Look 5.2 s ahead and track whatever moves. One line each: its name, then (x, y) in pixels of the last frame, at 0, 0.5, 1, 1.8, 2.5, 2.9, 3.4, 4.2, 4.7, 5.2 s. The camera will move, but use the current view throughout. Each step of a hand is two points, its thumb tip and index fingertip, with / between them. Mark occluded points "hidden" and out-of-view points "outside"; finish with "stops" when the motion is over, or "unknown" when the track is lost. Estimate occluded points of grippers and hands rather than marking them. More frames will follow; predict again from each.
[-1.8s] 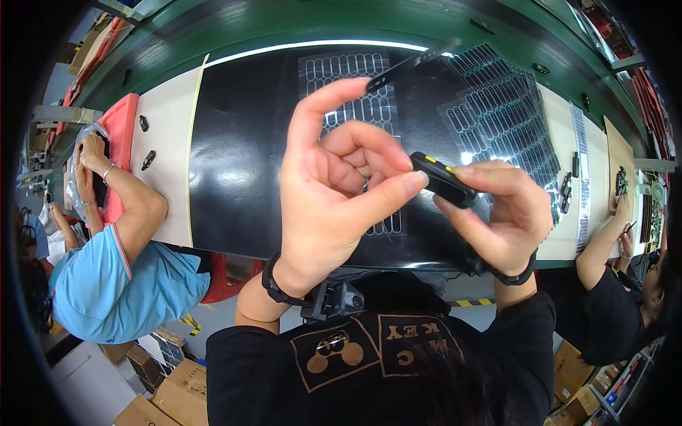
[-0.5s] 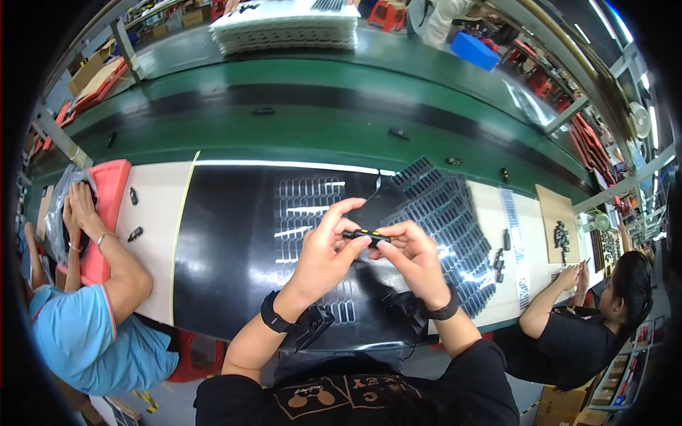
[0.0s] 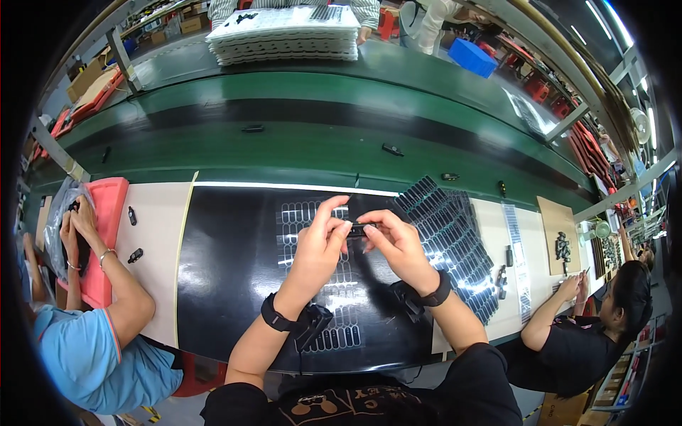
small black device with yellow buttons: (359, 229) (352, 169) (292, 145) stops
small black device with yellow buttons: (392, 149) (392, 149) (392, 149) (392, 149) (341, 140) (341, 143) (338, 235) (335, 238) (334, 235) (323, 225)
black oval sticker strip: (356, 182) (304, 170) (296, 200) (272, 134) (242, 146) (244, 155) (305, 166) (311, 172) (315, 182) (324, 182)
left hand: (350, 227)/(350, 200) (308, 197)/(304, 180) (277, 190)/(276, 192) (302, 213)/(268, 153) (268, 202)/(236, 160) (268, 218)/(229, 168) (320, 246)/(290, 179) (328, 247)/(301, 181) (327, 241)/(304, 182) (328, 230)/(318, 188)
right hand: (366, 233)/(364, 223) (346, 173)/(344, 170) (327, 210)/(320, 206) (318, 223)/(319, 218) (336, 145)/(350, 138) (335, 149)/(333, 145) (344, 247)/(340, 218) (346, 258)/(345, 229) (350, 252)/(349, 226) (348, 228)/(339, 221)

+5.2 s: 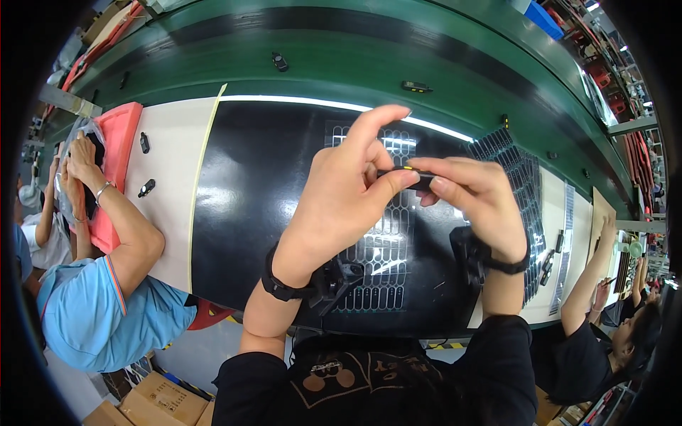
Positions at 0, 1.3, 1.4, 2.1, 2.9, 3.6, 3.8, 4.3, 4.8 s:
small black device with yellow buttons: (413, 178) (264, 51) stops
small black device with yellow buttons: (416, 86) (469, 140) (473, 143) (440, 197) (429, 214) (416, 139) (354, 61) stops
small black device with yellow buttons: (505, 121) (505, 121) (505, 121) (505, 121) (505, 121) (505, 121) (505, 121) (406, 95) hidden
black oval sticker strip: (410, 112) (417, 155) (420, 158) (396, 106) (412, 112) (322, 81) (307, 77) (358, 86) (413, 101)
left hand: (405, 179)/(399, 119) (398, 186)/(391, 141) (402, 190)/(393, 142) (416, 195)/(367, 96) (422, 204)/(368, 95) (351, 123)/(342, 96) (304, 100)/(298, 79) (368, 118)/(351, 86) (415, 150)/(397, 101)
right hand: (434, 182)/(421, 169) (453, 144)/(456, 127) (457, 145)/(462, 127) (426, 220)/(447, 173) (430, 224)/(452, 186) (433, 130)/(415, 121) (410, 66)/(411, 59) (417, 82)/(407, 70) (417, 162)/(423, 133)

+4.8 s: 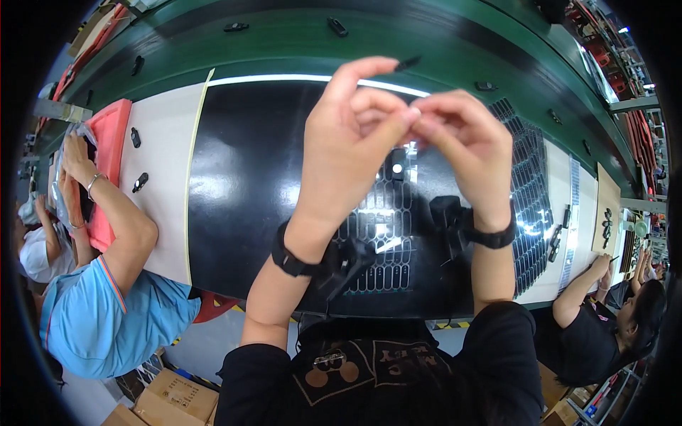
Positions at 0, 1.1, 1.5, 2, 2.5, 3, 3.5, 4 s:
small black device with yellow buttons: hidden (455, 196) (478, 221) (482, 220) (484, 215) (484, 211) (462, 172) (428, 67)
left hand: (413, 113)/(390, 64) (437, 194)/(417, 200) (442, 202)/(420, 213) (443, 203)/(417, 216) (440, 198)/(418, 215) (449, 189)/(420, 206) (444, 161)/(438, 173) (325, 154)/(318, 131)
right hand: (416, 127)/(420, 97) (443, 204)/(465, 181) (455, 238)/(495, 219) (458, 240)/(497, 219) (457, 236)/(495, 212) (454, 235)/(493, 211) (461, 190)/(477, 167) (426, 51)/(432, 44)

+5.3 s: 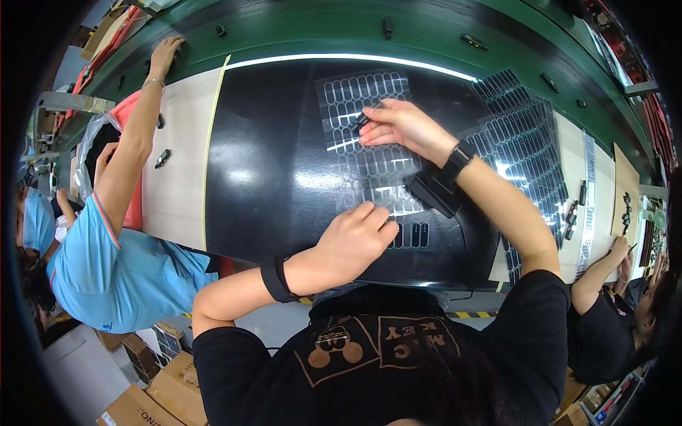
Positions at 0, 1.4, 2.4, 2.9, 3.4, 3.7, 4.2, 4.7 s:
small black device with yellow buttons: (368, 115) (381, 102) (359, 9) outside stops
small black device with yellow buttons: (474, 42) (474, 42) (427, 16) (411, 9) (450, 64) (425, 104) (434, 114) (431, 114)
black oval sticker strip: hidden (413, 99) (374, 75) (359, 68) (412, 103) hidden hidden hidden
left hand: (378, 239)/(380, 235) (399, 138)/(381, 89) (327, 53)/(310, 34) (344, 63)/(335, 65) (384, 93)/(370, 89) (396, 102)/(379, 100) (398, 111)/(379, 111) (402, 112)/(383, 116)
right hand: (368, 107)/(374, 117) (415, 160)/(427, 123) (391, 22)/(383, 16) (405, 12)/(410, 8) (422, 72)/(427, 55) (420, 119)/(424, 77) (420, 137)/(430, 91) (422, 137)/(429, 93)

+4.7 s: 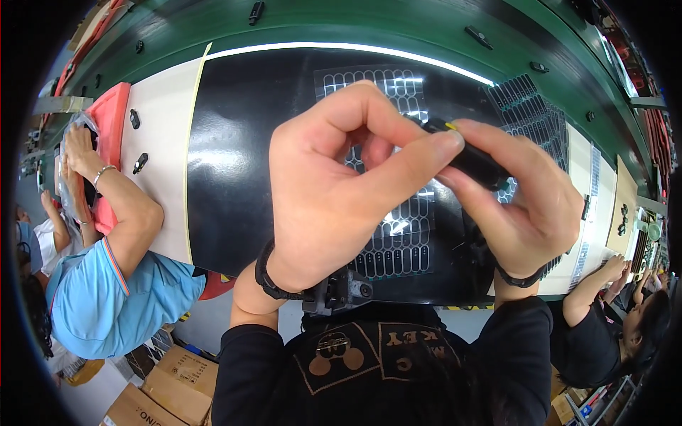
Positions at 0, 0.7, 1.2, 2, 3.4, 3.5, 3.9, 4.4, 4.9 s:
small black device with yellow buttons: (469, 155) (462, 149) (412, 92) outside stops
small black device with yellow buttons: (478, 37) (478, 37) (478, 37) (397, 22) (443, 218) (442, 201) (435, 211) (463, 156) (386, 66)
left hand: (435, 150)/(412, 159) (418, 133)/(404, 141) (405, 92)/(413, 98) (344, 233)/(338, 218) (401, 172)/(382, 162) (403, 173)/(386, 163) (409, 175)/(388, 169) (440, 136)/(427, 155) outside
right hand: (451, 177)/(469, 127) (454, 169)/(472, 127) (441, 98)/(421, 81) (398, 21)/(401, 35) (439, 184)/(438, 126) (440, 181)/(442, 125) (441, 184)/(446, 133) (446, 166)/(438, 122) (505, 199)/(500, 163)

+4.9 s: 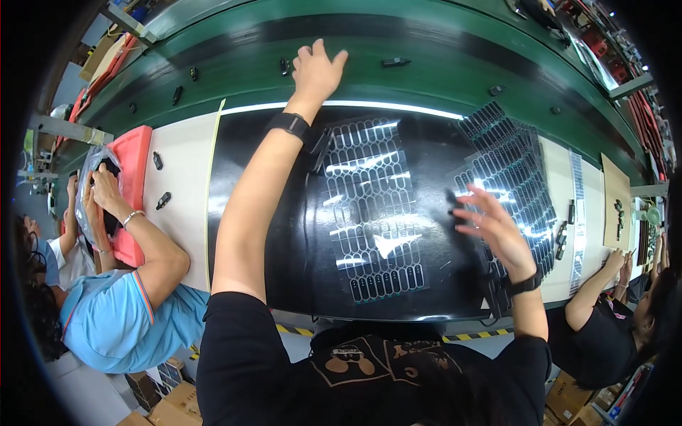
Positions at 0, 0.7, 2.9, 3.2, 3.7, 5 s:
small black device with yellow buttons: (360, 124) (338, 96) hidden hidden hidden hidden
clear sheet of black oval stickers: (371, 208) (371, 208) (379, 259) (374, 260) (376, 261) (390, 207)
left hand: (337, 55)/(318, 46) (333, 103)/(326, 88) (365, 281)/(360, 280) (365, 281)/(361, 281) (412, 334)/(405, 304) (302, 212)/(303, 206)
right hand: (476, 215)/(471, 186) (469, 265)/(458, 239) (416, 275)/(422, 266) (401, 285)/(418, 270) (410, 279)/(427, 275) (450, 270)/(450, 280)

